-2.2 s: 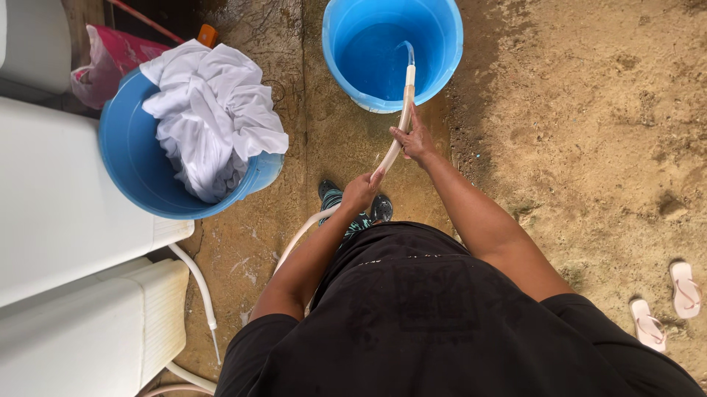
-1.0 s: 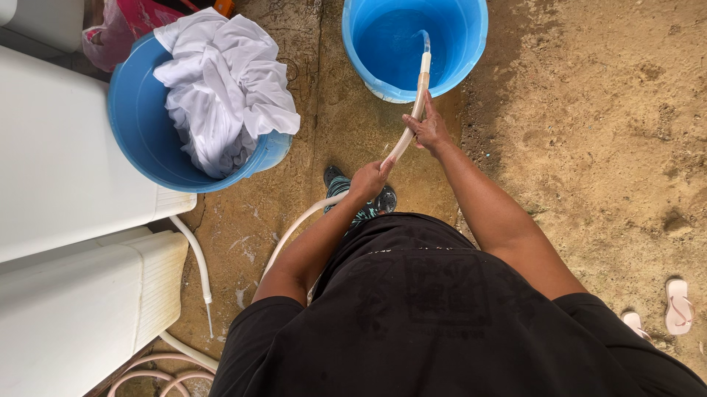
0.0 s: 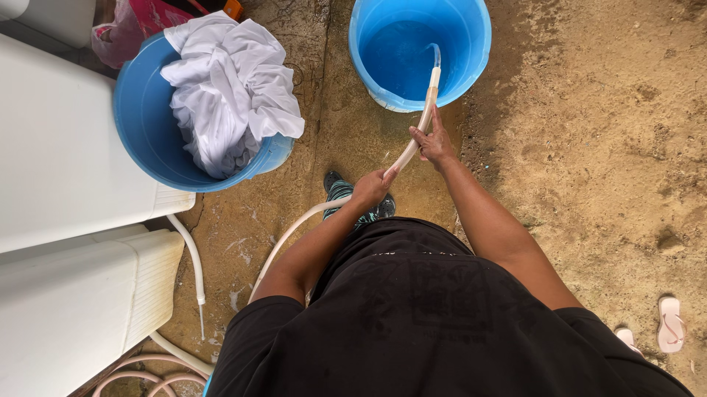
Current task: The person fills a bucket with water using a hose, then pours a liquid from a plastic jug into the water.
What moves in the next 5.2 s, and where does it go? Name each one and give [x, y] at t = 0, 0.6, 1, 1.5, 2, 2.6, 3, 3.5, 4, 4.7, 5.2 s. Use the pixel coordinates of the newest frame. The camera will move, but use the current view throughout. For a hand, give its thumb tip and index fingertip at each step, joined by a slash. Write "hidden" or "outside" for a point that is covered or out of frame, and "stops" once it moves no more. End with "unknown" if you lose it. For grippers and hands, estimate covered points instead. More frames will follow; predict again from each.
long beige water hose: [404, 158] [399, 151] [399, 152] [397, 156] [395, 154] [397, 155] [392, 154] [391, 153] [394, 154] [392, 155] [385, 154]
left hand: [396, 168]/[390, 183] [394, 160]/[387, 175] [393, 161]/[386, 179] [392, 165]/[384, 180] [388, 166]/[381, 180] [389, 167]/[382, 178] [385, 165]/[378, 181] [384, 165]/[376, 181] [384, 166]/[376, 182] [384, 167]/[374, 185] [379, 166]/[370, 184]
right hand: [412, 129]/[440, 103] [407, 121]/[438, 92] [406, 122]/[435, 94] [406, 126]/[437, 98] [402, 127]/[432, 96] [403, 127]/[433, 98] [397, 125]/[426, 95] [397, 125]/[424, 94] [398, 128]/[426, 99] [398, 129]/[426, 102] [391, 127]/[421, 101]

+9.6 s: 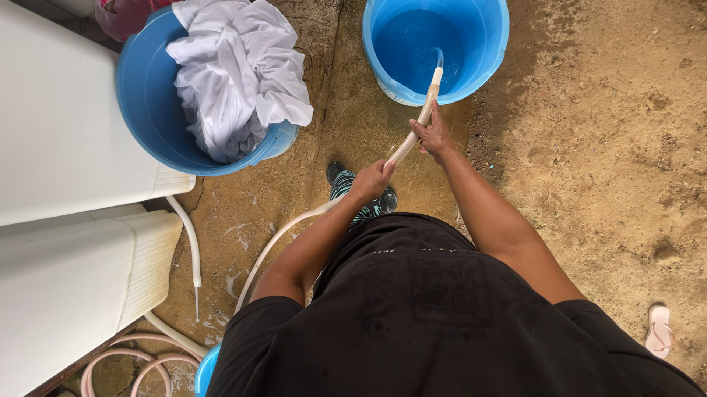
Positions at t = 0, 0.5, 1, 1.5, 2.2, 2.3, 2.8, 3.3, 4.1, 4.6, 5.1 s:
long beige water hose: [402, 150] [404, 151] [396, 151] [392, 148] [335, 193] [326, 203] [244, 173] [246, 27] [265, 45] [269, 51] [300, 18]
left hand: [393, 161]/[388, 170] [396, 162]/[390, 172] [396, 147]/[392, 158] [395, 161]/[387, 155] [326, 218]/[324, 213] [307, 240]/[304, 229] [227, 191]/[233, 195] [227, 48]/[221, 52] [234, 88]/[226, 86] [243, 97]/[236, 92] [274, 78]/[259, 46]
right hand: [412, 123]/[439, 99] [415, 124]/[443, 101] [414, 126]/[391, 145] [427, 96]/[413, 113] [450, 14]/[443, 22] outside/[449, 2] [434, 29]/[438, 25] [460, 20]/[455, 29] outside [317, 101]/[319, 101] [381, 137]/[389, 129]

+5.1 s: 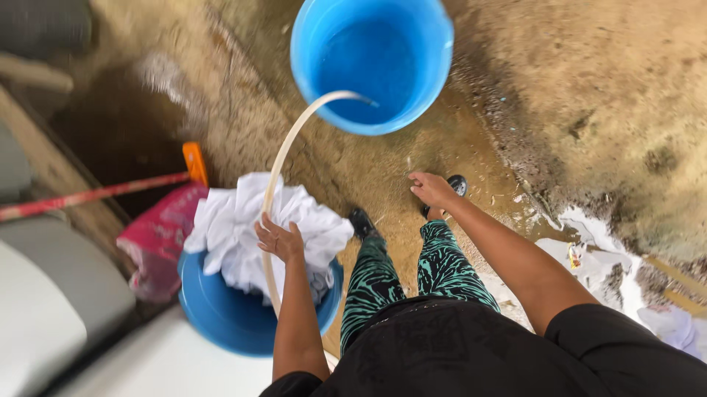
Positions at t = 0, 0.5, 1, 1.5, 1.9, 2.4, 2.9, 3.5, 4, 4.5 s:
left hand: [294, 222]/[264, 213] [506, 124]/[500, 140] [685, 53]/[660, 59] outside outside outside outside outside outside outside
right hand: [412, 189]/[411, 175] [539, 158]/[537, 154] outside outside outside outside outside outside outside outside

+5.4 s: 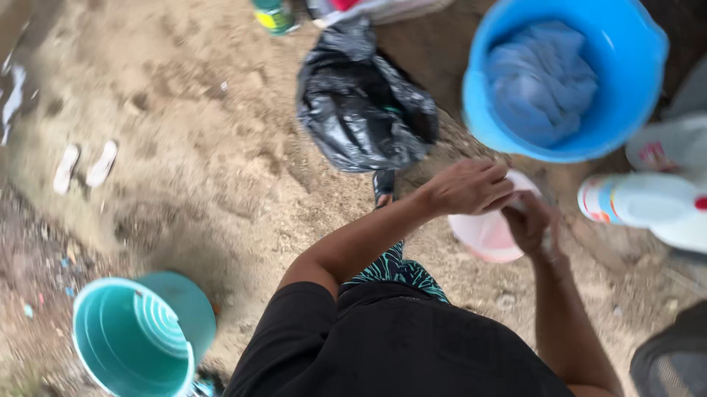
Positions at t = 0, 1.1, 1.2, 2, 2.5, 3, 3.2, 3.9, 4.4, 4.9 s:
translucent plastic jug of pink liquid: [495, 221] [139, 78] [114, 49] outside outside outside outside outside outside outside
left hand: [510, 202]/[503, 192] [142, 94]/[124, 83] [87, 53]/[59, 42] outside outside outside outside outside outside outside
right hand: [501, 204]/[511, 196] [142, 89]/[125, 74] [114, 63]/[99, 47] outside outside outside outside outside outside outside

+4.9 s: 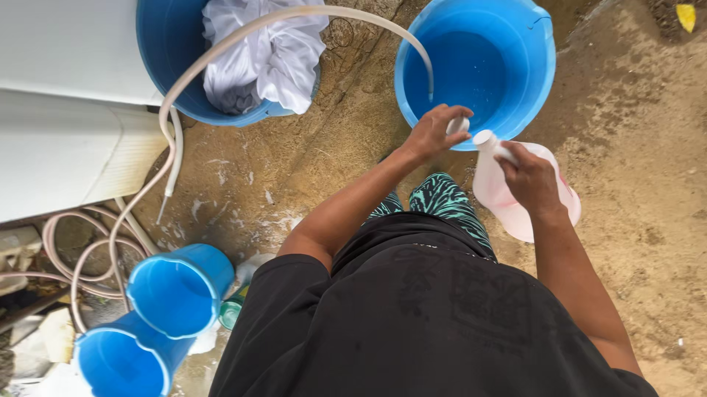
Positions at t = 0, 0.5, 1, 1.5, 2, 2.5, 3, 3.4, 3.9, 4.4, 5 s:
translucent plastic jug of pink liquid: [523, 190] [497, 196] [506, 183] [563, 146] [599, 111] [595, 142] [599, 136] [624, 126] [668, 82] [662, 49] [586, 120]
small white jug cap: [457, 127] [415, 90] [427, 81] [418, 77] [409, 81] [412, 89] [411, 96] [409, 98] [406, 101] [407, 102] [441, 71]
left hand: [469, 137]/[470, 114] [423, 102]/[420, 78] [436, 91]/[431, 67] [429, 87]/[422, 64] [421, 89]/[413, 66] [424, 97]/[416, 76] [423, 104]/[416, 82] [421, 106]/[412, 85] [418, 109]/[409, 89] [420, 109]/[410, 91] [447, 82]/[442, 60]
right hand: [496, 158]/[502, 144] [505, 144]/[512, 144] [495, 120]/[515, 129] [531, 90]/[556, 87] [558, 62]/[568, 52] [541, 102]/[548, 92] [532, 100]/[543, 88] [548, 93]/[556, 83] [573, 54]/[580, 40] [551, 38]/[555, 26] [513, 78]/[517, 73]

